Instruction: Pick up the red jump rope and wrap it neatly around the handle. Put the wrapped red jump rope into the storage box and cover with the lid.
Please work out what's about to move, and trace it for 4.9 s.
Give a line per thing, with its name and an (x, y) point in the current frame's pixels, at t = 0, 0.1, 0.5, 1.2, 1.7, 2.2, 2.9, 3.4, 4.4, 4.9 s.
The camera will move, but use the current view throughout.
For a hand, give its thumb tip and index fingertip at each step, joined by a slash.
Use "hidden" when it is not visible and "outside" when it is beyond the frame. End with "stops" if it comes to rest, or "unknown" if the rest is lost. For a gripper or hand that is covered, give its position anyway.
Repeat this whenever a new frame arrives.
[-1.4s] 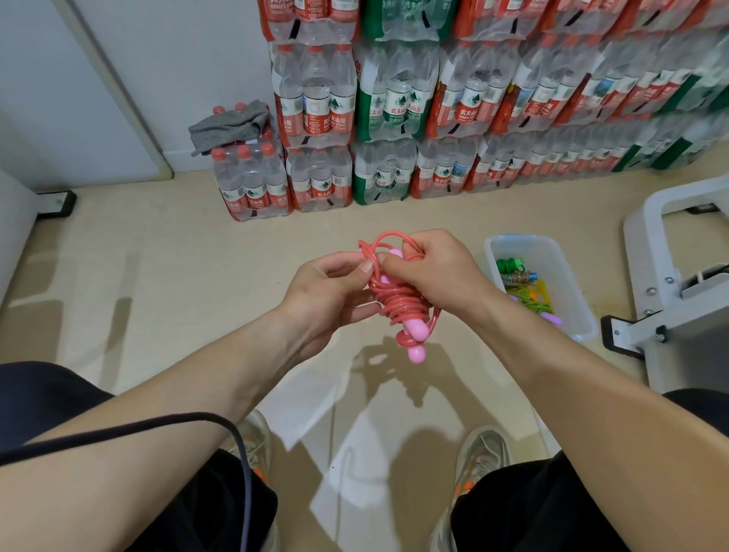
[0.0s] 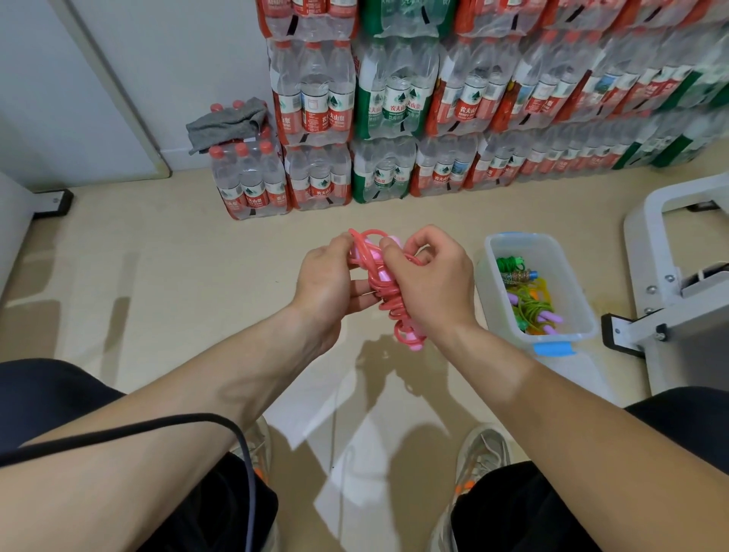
red jump rope with pink handles: (391, 291) (392, 296) (375, 288) (382, 307) (455, 304) (554, 311) (530, 296) (418, 288) stops
clear storage box with blue latches: (535, 291) (535, 291) (535, 291) (535, 291) (535, 291) (535, 291) (535, 291) (534, 289) (405, 274) (406, 279)
translucent lid with blue handle: (575, 385) (575, 385) (575, 385) (575, 385) (575, 385) (575, 385) (575, 385) (575, 385) (575, 385) (587, 397)
left hand: (350, 240)/(381, 250) (357, 240)/(383, 261) (352, 233)/(360, 254) (358, 239)/(334, 258) (443, 231)/(422, 246) (562, 231)/(553, 257) (520, 285)/(532, 284) (501, 299)/(504, 300) (425, 311)/(435, 317) (540, 371)/(535, 343)
right hand: (384, 238)/(407, 261) (384, 237)/(413, 264) (369, 265)/(386, 271) (359, 310)/(368, 270) (438, 305)/(459, 259) (571, 274)/(552, 278) (531, 277)/(538, 274) (548, 330)/(560, 341) (472, 285)/(476, 281) (589, 425)/(606, 452)

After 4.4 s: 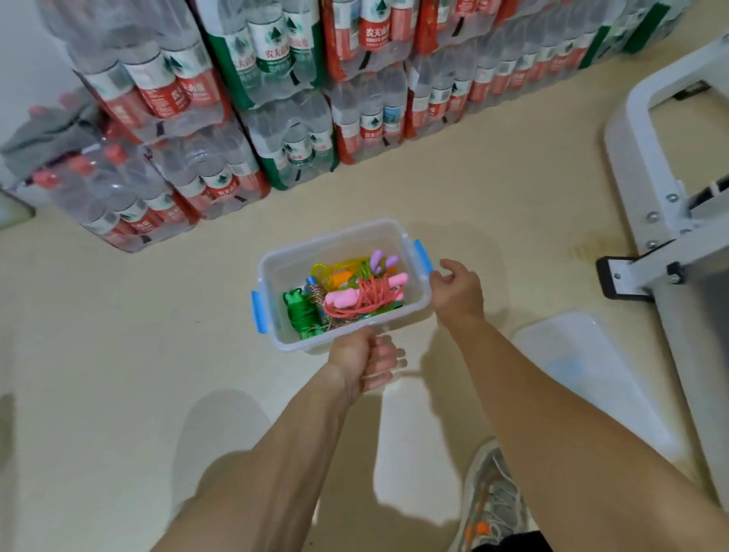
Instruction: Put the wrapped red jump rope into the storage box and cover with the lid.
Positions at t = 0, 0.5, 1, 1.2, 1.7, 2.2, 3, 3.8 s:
clear storage box with blue latches: (342, 286) (344, 293) (344, 293) (344, 293) (344, 293) (344, 293) (338, 291) (254, 207)
translucent lid with blue handle: (592, 381) (599, 384) (599, 337) (588, 270) (346, 281) (329, 280) (327, 284) (234, 189)
left hand: (377, 332)/(389, 341) (537, 363)/(525, 324) (517, 327)/(492, 285) (472, 262)/(451, 248) (251, 283)/(229, 254) (269, 288)/(272, 282) (267, 302)/(266, 310) (224, 227)/(194, 216)
right hand: (432, 277)/(437, 267) (606, 410)/(631, 431) (602, 384)/(642, 407) (610, 298)/(638, 300) (476, 241)/(451, 232) (418, 263)/(407, 255) (411, 269)/(422, 263) (323, 187)/(321, 166)

